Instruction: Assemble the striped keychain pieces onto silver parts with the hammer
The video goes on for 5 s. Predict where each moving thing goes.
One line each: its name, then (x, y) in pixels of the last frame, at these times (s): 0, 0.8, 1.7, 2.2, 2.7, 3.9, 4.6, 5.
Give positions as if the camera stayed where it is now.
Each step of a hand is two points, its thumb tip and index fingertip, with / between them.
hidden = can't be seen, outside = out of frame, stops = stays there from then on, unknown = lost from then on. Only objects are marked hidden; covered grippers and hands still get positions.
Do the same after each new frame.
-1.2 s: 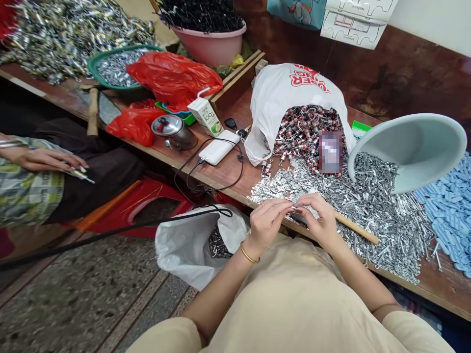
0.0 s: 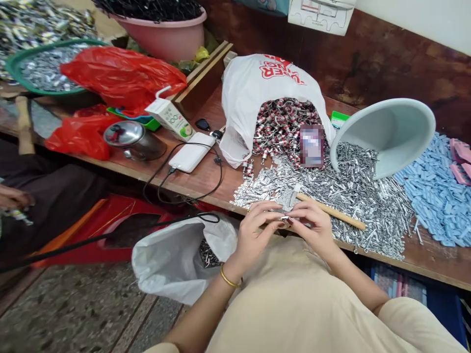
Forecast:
wooden-handled hammer: (328, 210) (328, 210) (328, 210) (328, 210) (328, 210) (317, 218) stops
striped keychain piece: (285, 220) (274, 215) (263, 209) (263, 210) (266, 209) (270, 213) stops
left hand: (279, 220)/(284, 220) (271, 212)/(267, 212) (264, 212)/(265, 212) (263, 211)/(260, 214) (263, 211)/(262, 213) (268, 211)/(265, 213) stops
right hand: (290, 221)/(285, 217) (349, 181)/(348, 183) (275, 205)/(267, 214) (274, 207)/(265, 207) (275, 204)/(265, 202) (309, 222)/(297, 207) stops

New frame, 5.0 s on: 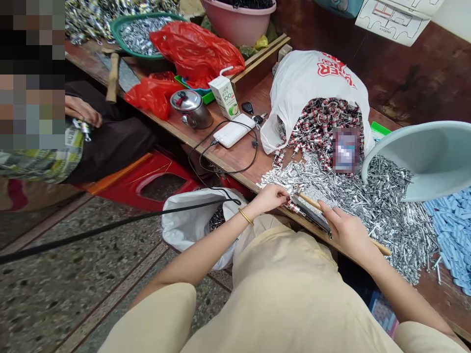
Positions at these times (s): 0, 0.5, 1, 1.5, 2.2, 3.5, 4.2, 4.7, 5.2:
wooden-handled hammer: (339, 221) (348, 213) (350, 217) stops
striped keychain piece: (291, 203) (293, 196) (296, 197) (299, 197) (293, 196) (299, 203) (308, 206) (296, 206) (287, 203)
left hand: (285, 198)/(288, 201) (286, 196)/(293, 195) (291, 198)/(296, 197) (292, 199)/(296, 199) (291, 200)/(290, 193) (298, 201)/(298, 206) (307, 203)/(310, 204) (295, 203)/(291, 202) (292, 200)/(286, 202)
right hand: (326, 219)/(315, 203) (344, 211)/(336, 200) (363, 195)/(359, 197) (315, 198)/(308, 198) (304, 197)/(293, 199) (305, 204)/(299, 202) (313, 208)/(307, 206) (378, 194)/(373, 194) (368, 197)/(369, 202)

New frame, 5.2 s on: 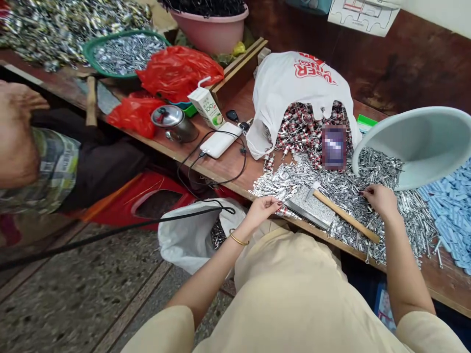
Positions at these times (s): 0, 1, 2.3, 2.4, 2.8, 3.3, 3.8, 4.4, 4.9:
wooden-handled hammer: (344, 216) (344, 216) (344, 216) (344, 216) (344, 216) (344, 216) (344, 216) (349, 210) (329, 217)
right hand: (362, 191)/(364, 196) (304, 195)/(305, 197) (292, 206)/(283, 207) (293, 207)/(283, 207) (294, 208)/(282, 208) (296, 210)/(283, 205) (293, 210)/(283, 207) (338, 206)/(340, 205) (322, 218)/(312, 207)

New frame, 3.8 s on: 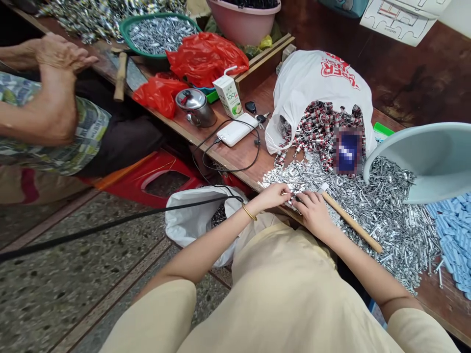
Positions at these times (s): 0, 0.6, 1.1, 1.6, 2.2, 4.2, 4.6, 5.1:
wooden-handled hammer: (350, 221) (355, 214) (334, 217) (336, 218) (338, 221) (350, 226) (355, 219) (355, 219)
left hand: (290, 196)/(289, 198) (289, 197)/(288, 197) (288, 198)/(288, 198) (289, 199)/(288, 199) (288, 198)/(292, 199) (265, 211)/(262, 211) (287, 159)/(287, 157) (282, 163)/(285, 164)
right hand: (299, 206)/(289, 202) (344, 209)/(345, 209) (327, 218)/(317, 206) (326, 218)/(318, 206) (326, 217)/(317, 205) (332, 213)/(326, 209) (359, 211)/(353, 209) (358, 196)/(357, 198)

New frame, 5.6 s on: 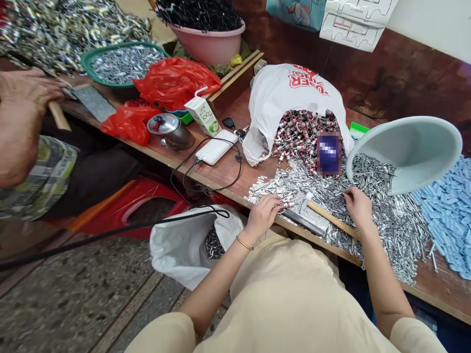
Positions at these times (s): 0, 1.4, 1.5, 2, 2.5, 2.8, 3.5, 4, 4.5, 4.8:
striped keychain piece: (283, 205) (304, 217) (302, 217) (298, 220) (301, 222) (283, 216) (278, 213) stops
left hand: (280, 206)/(281, 208) (298, 218)/(301, 218) (298, 217)/(300, 219) (296, 224)/(298, 229) (294, 219)/(293, 218) (281, 211)/(277, 211) (280, 207)/(275, 208) (281, 209)/(277, 208) stops
right hand: (346, 194)/(345, 196) (307, 218)/(307, 210) (306, 218)/(304, 213) (303, 225)/(299, 222) (315, 214)/(312, 213) (351, 194)/(345, 193) (344, 195)/(343, 198) (302, 205)/(301, 204) (288, 207)/(283, 209) (282, 212)/(280, 214)

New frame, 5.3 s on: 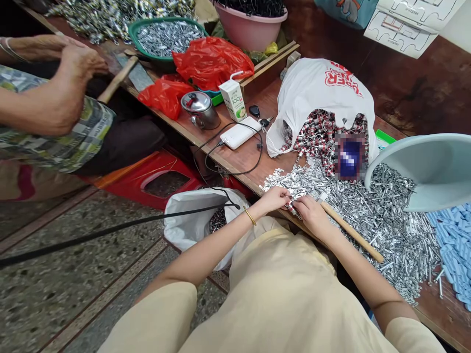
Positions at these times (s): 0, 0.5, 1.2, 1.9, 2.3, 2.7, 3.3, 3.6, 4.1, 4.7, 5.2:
wooden-handled hammer: (352, 230) (352, 230) (358, 226) (339, 230) (339, 229) (341, 231) (339, 228) (358, 222) (356, 226) stops
striped keychain piece: (291, 206) (293, 206) (293, 208) (293, 208) (293, 210) (292, 208) (293, 208) (293, 200) (305, 207) stops
left hand: (290, 202)/(290, 203) (292, 201)/(291, 203) (291, 202)/(289, 204) (288, 203)/(289, 205) (289, 203)/(290, 205) (286, 202)/(292, 205) (288, 203)/(292, 200) (289, 196)/(291, 198) (300, 207)/(306, 206) (299, 209)/(302, 207) (302, 209)/(301, 210)
right hand: (297, 208)/(289, 206) (301, 211)/(291, 207) (342, 218)/(339, 217) (320, 221)/(313, 208) (319, 219)/(313, 206) (320, 220)/(314, 207) (318, 217)/(313, 205) (337, 217)/(330, 200) (375, 202)/(374, 205) (321, 200)/(313, 201) (309, 201)/(303, 202)

